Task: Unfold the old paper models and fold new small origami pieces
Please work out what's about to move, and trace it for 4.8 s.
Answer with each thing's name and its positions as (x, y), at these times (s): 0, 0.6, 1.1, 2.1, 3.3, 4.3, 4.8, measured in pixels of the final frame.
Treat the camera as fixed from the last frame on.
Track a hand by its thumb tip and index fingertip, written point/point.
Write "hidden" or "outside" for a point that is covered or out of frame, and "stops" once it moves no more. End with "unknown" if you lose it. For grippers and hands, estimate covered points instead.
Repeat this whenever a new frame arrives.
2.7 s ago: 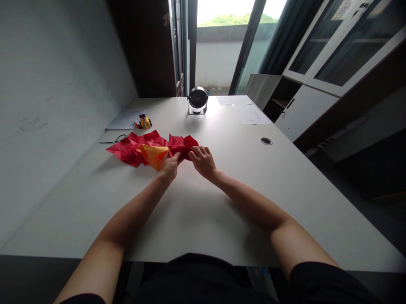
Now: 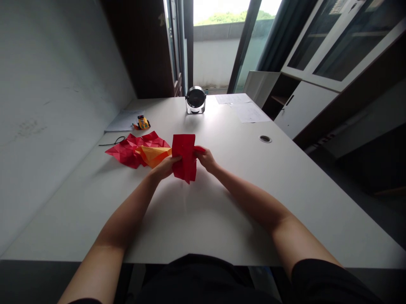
red origami paper sheet: (184, 157) (161, 181) (150, 162) (159, 151) (143, 143) (133, 146) (133, 146)
orange origami paper sheet: (154, 155) (152, 154) (148, 141) (158, 151) (156, 144) hidden hidden
left hand: (182, 156)/(184, 155) (155, 178)/(158, 177) (139, 160)/(140, 159) (144, 147)/(145, 150) (154, 148)/(149, 142) (187, 172)/(187, 158) (188, 175)/(188, 158)
right hand: (193, 151)/(190, 150) (166, 163)/(163, 162) (160, 147)/(159, 151) (172, 140)/(171, 144) (188, 152)/(185, 150) (198, 173)/(197, 157) (197, 178)/(195, 160)

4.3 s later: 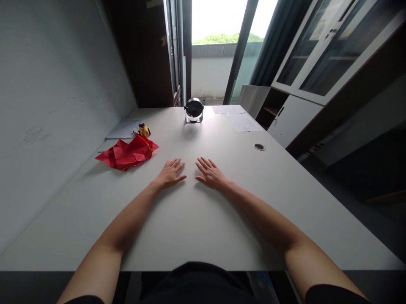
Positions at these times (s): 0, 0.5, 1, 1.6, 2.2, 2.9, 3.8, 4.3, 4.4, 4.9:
red origami paper sheet: (134, 151) (134, 151) (134, 151) (134, 151) (134, 151) (134, 151) (155, 150) (188, 167) (188, 167) (189, 171)

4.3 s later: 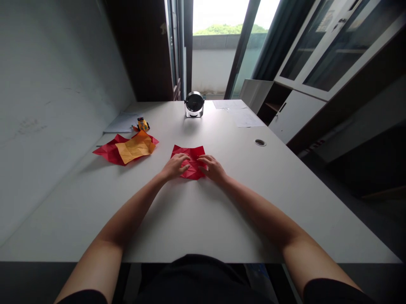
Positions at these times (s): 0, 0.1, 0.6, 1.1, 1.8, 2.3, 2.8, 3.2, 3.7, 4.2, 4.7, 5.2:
red origami paper sheet: (189, 161) (189, 162) (190, 166) (193, 164) (189, 162) (191, 163) (195, 163) (196, 163) (194, 168) (189, 170) (188, 165) (192, 169)
left hand: (190, 167)/(192, 161) (185, 167)/(186, 156) (180, 165)/(182, 162) (182, 157)/(180, 155) (179, 156)/(175, 151) (181, 156)/(177, 149) (189, 162)/(187, 154) (191, 166)/(193, 162) (190, 164)/(191, 164) (187, 160)/(186, 161) (181, 156)/(180, 158) (185, 158)/(184, 160)
right hand: (200, 166)/(197, 161) (198, 168)/(196, 159) (203, 166)/(202, 164) (208, 157)/(209, 157) (199, 167)/(196, 159) (200, 167)/(198, 152) (202, 164)/(200, 152) (204, 162)/(201, 153) (201, 165)/(197, 159) (202, 162)/(198, 160) (195, 169)/(193, 168) (197, 169)/(195, 167)

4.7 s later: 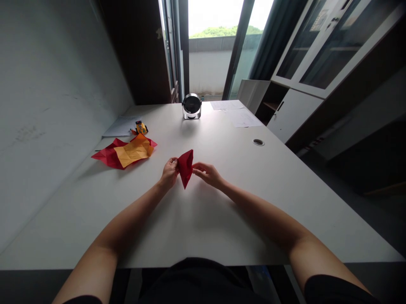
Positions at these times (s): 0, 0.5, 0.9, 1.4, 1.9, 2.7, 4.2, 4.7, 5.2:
red origami paper sheet: (185, 167) (190, 171) (188, 172) (188, 174) (188, 173) (198, 174) (192, 171) (191, 171) (194, 174)
left hand: (178, 158)/(178, 160) (183, 160)/(182, 162) (183, 161)/(182, 163) (183, 161)/(183, 164) (182, 162)/(181, 164) (187, 164)/(187, 166) (187, 175)/(191, 169) (185, 170)/(188, 170) (188, 171)/(189, 175)

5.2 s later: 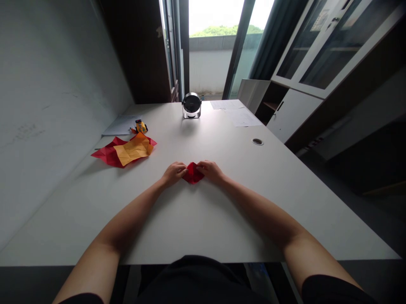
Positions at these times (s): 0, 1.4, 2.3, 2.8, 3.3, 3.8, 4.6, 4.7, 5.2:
red origami paper sheet: (193, 173) (195, 174) (197, 177) (193, 160) (191, 168) (191, 168) (196, 169) stops
left hand: (188, 170)/(189, 173) (192, 176)/(192, 170) (190, 171)/(190, 172) (184, 164)/(184, 166) (180, 171)/(189, 163) (189, 173)/(188, 174) (190, 173)/(196, 168) (191, 174)/(196, 168) (193, 176)/(194, 169)
right hand: (198, 168)/(197, 169) (203, 162)/(206, 163) (197, 165)/(199, 168) (198, 164)/(198, 160) (197, 169)/(195, 170) (196, 168)/(197, 171) (194, 169)/(199, 165) (195, 169)/(199, 165) (206, 161)/(206, 161)

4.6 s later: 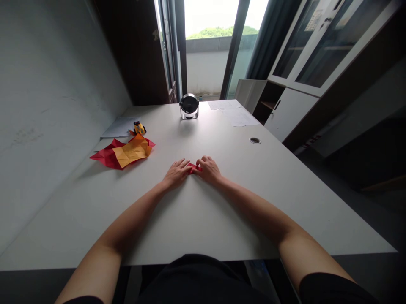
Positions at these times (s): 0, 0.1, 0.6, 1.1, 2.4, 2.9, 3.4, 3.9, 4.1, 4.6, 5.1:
red origami paper sheet: (194, 169) (195, 169) (193, 169) (192, 169) (189, 165) (190, 167) (188, 169) (188, 174) (190, 177) (185, 173) (185, 174)
left hand: (188, 174)/(194, 168) (189, 174)/(194, 169) (192, 176)/(192, 169) (189, 171)/(190, 171) (183, 165)/(187, 161) (186, 167)/(190, 165) (185, 164)/(186, 158) (187, 165)/(187, 166) (189, 168)/(188, 168) (183, 162)/(182, 163) (183, 164)/(181, 163)
right hand: (193, 170)/(197, 166) (193, 170)/(197, 165) (204, 161)/(204, 161) (197, 163)/(200, 167) (196, 162)/(193, 163) (194, 163)/(194, 166) (193, 167)/(191, 163) (192, 168)/(193, 171) (191, 170)/(193, 173) (192, 168)/(194, 172) (191, 174)/(188, 172)

